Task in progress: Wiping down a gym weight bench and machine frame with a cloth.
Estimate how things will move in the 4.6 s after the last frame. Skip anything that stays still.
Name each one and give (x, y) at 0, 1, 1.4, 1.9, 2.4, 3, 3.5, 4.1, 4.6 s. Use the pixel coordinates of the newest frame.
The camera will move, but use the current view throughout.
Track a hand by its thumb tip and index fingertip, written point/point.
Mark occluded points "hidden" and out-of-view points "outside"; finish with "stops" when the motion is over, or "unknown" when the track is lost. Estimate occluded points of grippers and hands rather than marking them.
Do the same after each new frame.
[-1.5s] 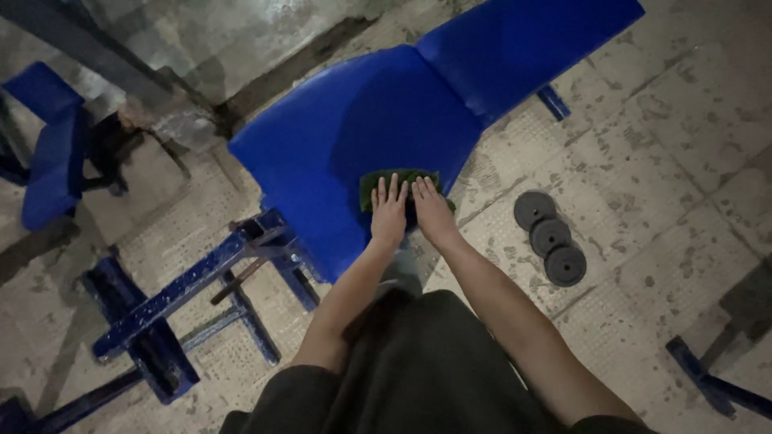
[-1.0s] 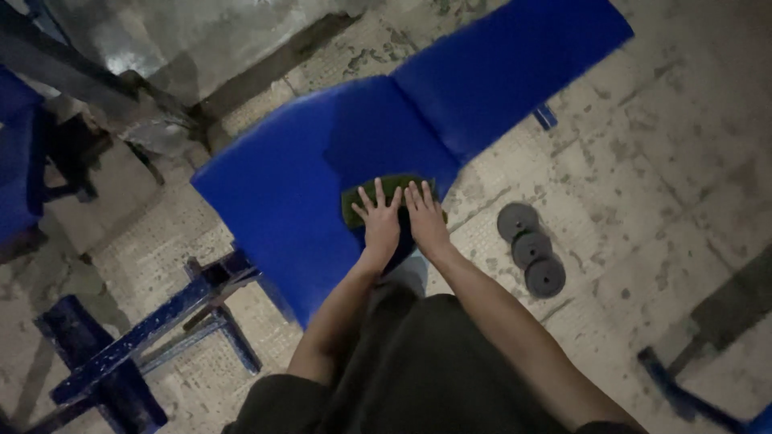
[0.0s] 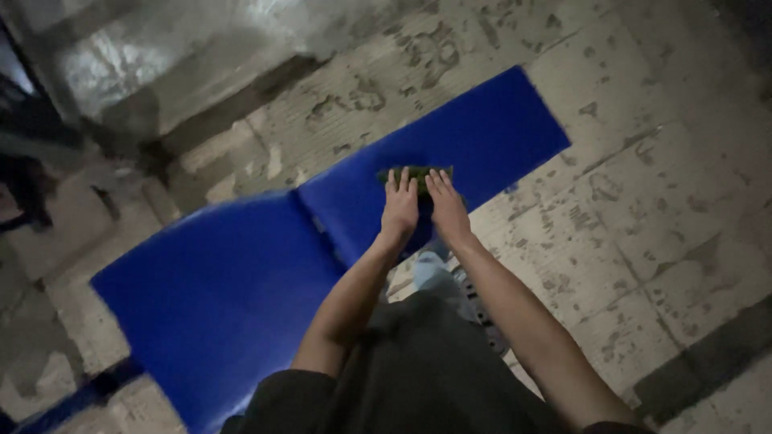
green cloth: (415, 180) (441, 130) (415, 159) (358, 245) (353, 242) (353, 238) (350, 234) (339, 238) (352, 231)
left hand: (411, 196)/(412, 177) (440, 149)/(435, 131) (429, 177)/(409, 167) (385, 253)/(359, 255) (380, 247)/(355, 256) (379, 239)/(356, 253) (364, 232)/(348, 249) (358, 243)/(338, 252) (366, 226)/(346, 247)
right hand: (441, 205)/(427, 175) (473, 139)/(451, 117) (445, 143)/(415, 147) (379, 225)/(358, 244) (376, 215)/(350, 231) (372, 211)/(349, 229) (359, 203)/(341, 224) (347, 218)/(327, 241) (363, 210)/(339, 225)

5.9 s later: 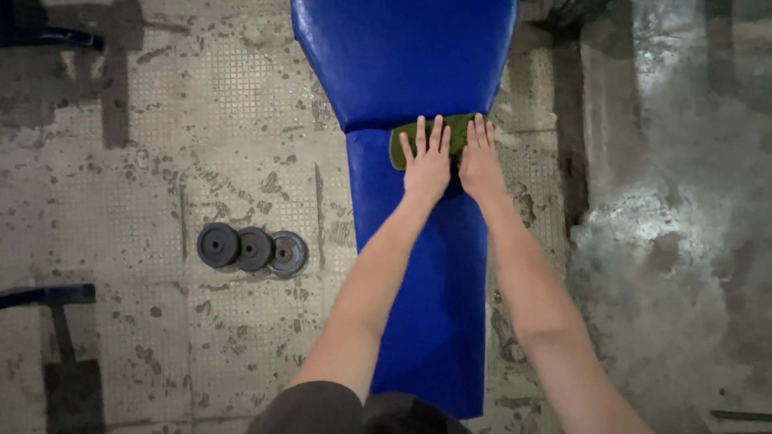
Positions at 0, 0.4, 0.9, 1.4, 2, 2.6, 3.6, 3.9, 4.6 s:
green cloth: (439, 140) (443, 167) (442, 178) (438, 206) (398, 186) (402, 208) (398, 204) (407, 187) (445, 213)
left hand: (444, 157)/(446, 126) (444, 183)/(440, 155) (441, 196)/(438, 167) (436, 221)/(433, 193) (392, 204)/(383, 176) (391, 232)/(382, 200) (394, 218)/(379, 192) (404, 207)/(396, 178) (443, 230)/(452, 202)
right hand: (467, 149)/(474, 122) (451, 178)/(466, 152) (448, 189)/(465, 162) (443, 216)/(459, 189) (400, 197)/(405, 166) (415, 223)/(405, 195) (409, 220)/(405, 192) (419, 207)/(416, 179) (463, 231)/(474, 201)

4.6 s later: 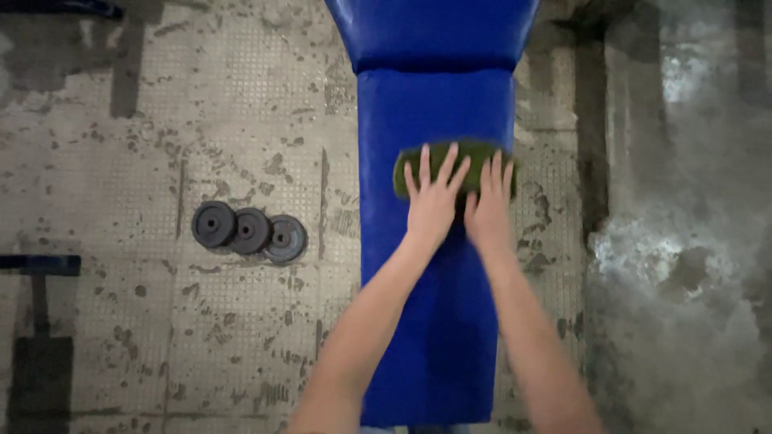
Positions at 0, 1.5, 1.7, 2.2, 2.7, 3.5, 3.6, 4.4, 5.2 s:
green cloth: (455, 170) (412, 155) (409, 185) (409, 183) (446, 191) (461, 231) (463, 228) (443, 206) (411, 243)
left hand: (452, 189)/(464, 155) (403, 173)/(398, 139) (398, 210)/(387, 179) (398, 207)/(391, 176) (439, 214)/(441, 181) (459, 254)/(460, 222) (467, 244)/(464, 214) (439, 225)/(440, 194) (403, 266)/(395, 235)
right hand: (474, 192)/(489, 158) (420, 177)/(418, 144) (415, 206)/(410, 171) (414, 204)/(416, 170) (466, 208)/(468, 176) (484, 244)/(491, 215) (487, 238)/(493, 210) (462, 227)/(469, 197) (423, 260)/(422, 225)

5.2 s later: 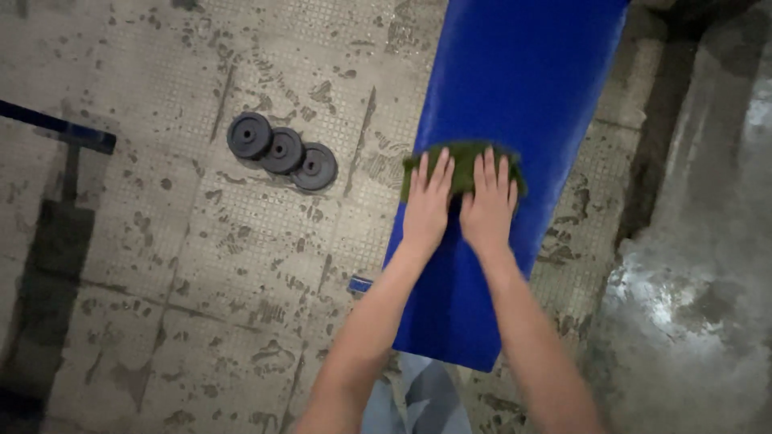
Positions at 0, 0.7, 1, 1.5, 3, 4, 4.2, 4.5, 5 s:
green cloth: (464, 172) (452, 213) (466, 168) (465, 147) (488, 240) (497, 229) (469, 266) (471, 209) (453, 206)
left hand: (450, 194)/(451, 158) (437, 224)/(441, 191) (443, 186)/(449, 154) (445, 165)/(448, 131) (475, 255)/(491, 224) (492, 245)/(502, 217) (455, 279)/(466, 250) (449, 227)/(462, 197) (427, 218)/(436, 186)
right hand: (470, 194)/(481, 156) (458, 226)/(470, 191) (458, 194)/(474, 164) (457, 172)/(472, 141) (503, 264)/(515, 235) (511, 248)/(528, 219) (478, 285)/(490, 259) (474, 233)/(486, 202) (444, 227)/(458, 194)

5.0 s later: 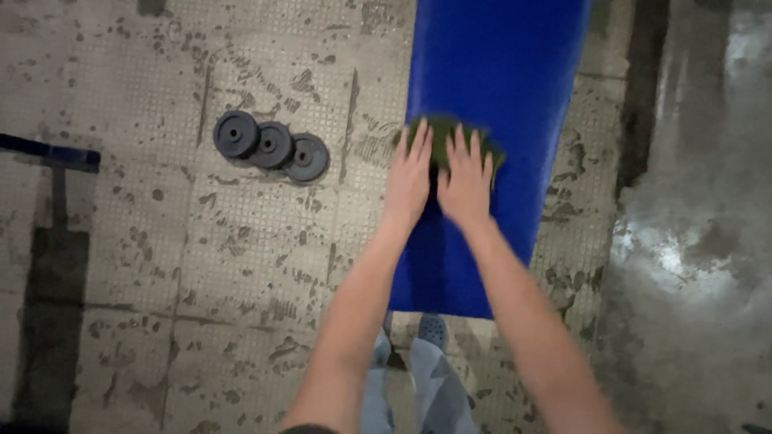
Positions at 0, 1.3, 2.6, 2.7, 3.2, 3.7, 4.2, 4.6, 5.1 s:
green cloth: (448, 147) (465, 212) (492, 221) (486, 247) (482, 275) (477, 272) (443, 243) (430, 254) (425, 281)
left hand: (424, 164)/(428, 129) (452, 226)/(454, 194) (487, 239)/(496, 208) (480, 262)/(489, 232) (472, 293)/(490, 266) (462, 285)/(480, 261) (426, 258)/(432, 229) (410, 265)/(412, 239) (401, 292)/(410, 267)
right hand: (442, 171)/(451, 135) (486, 227)/(483, 194) (509, 245)/(523, 215) (503, 263)/(514, 234) (501, 293)/(513, 264) (489, 294)/(502, 267) (448, 261)/(455, 231) (428, 269)/(432, 240) (427, 297)/(429, 270)

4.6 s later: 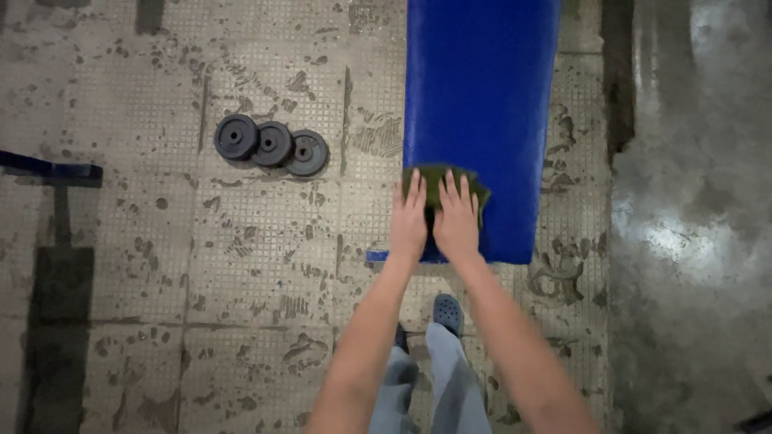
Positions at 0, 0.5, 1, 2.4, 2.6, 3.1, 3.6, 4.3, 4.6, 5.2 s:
green cloth: (443, 193) (440, 222) (446, 231) (451, 227) (447, 228) (447, 228) (448, 228) (449, 228) (447, 223) (454, 239)
left hand: (423, 207)/(424, 179) (418, 236)/(424, 209) (434, 248)/(441, 219) (438, 243)/(441, 217) (437, 242)/(435, 218) (440, 246)/(437, 218) (441, 243)/(436, 217) (442, 241)/(438, 216) (443, 235)/(437, 209) (442, 253)/(448, 237)
right hand: (442, 208)/(443, 179) (443, 237)/(443, 210) (465, 247)/(459, 218) (465, 242)/(460, 217) (461, 241)/(454, 216) (460, 245)/(456, 215) (458, 242)/(456, 215) (460, 242)/(458, 213) (460, 235)/(458, 211) (455, 248)/(463, 236)

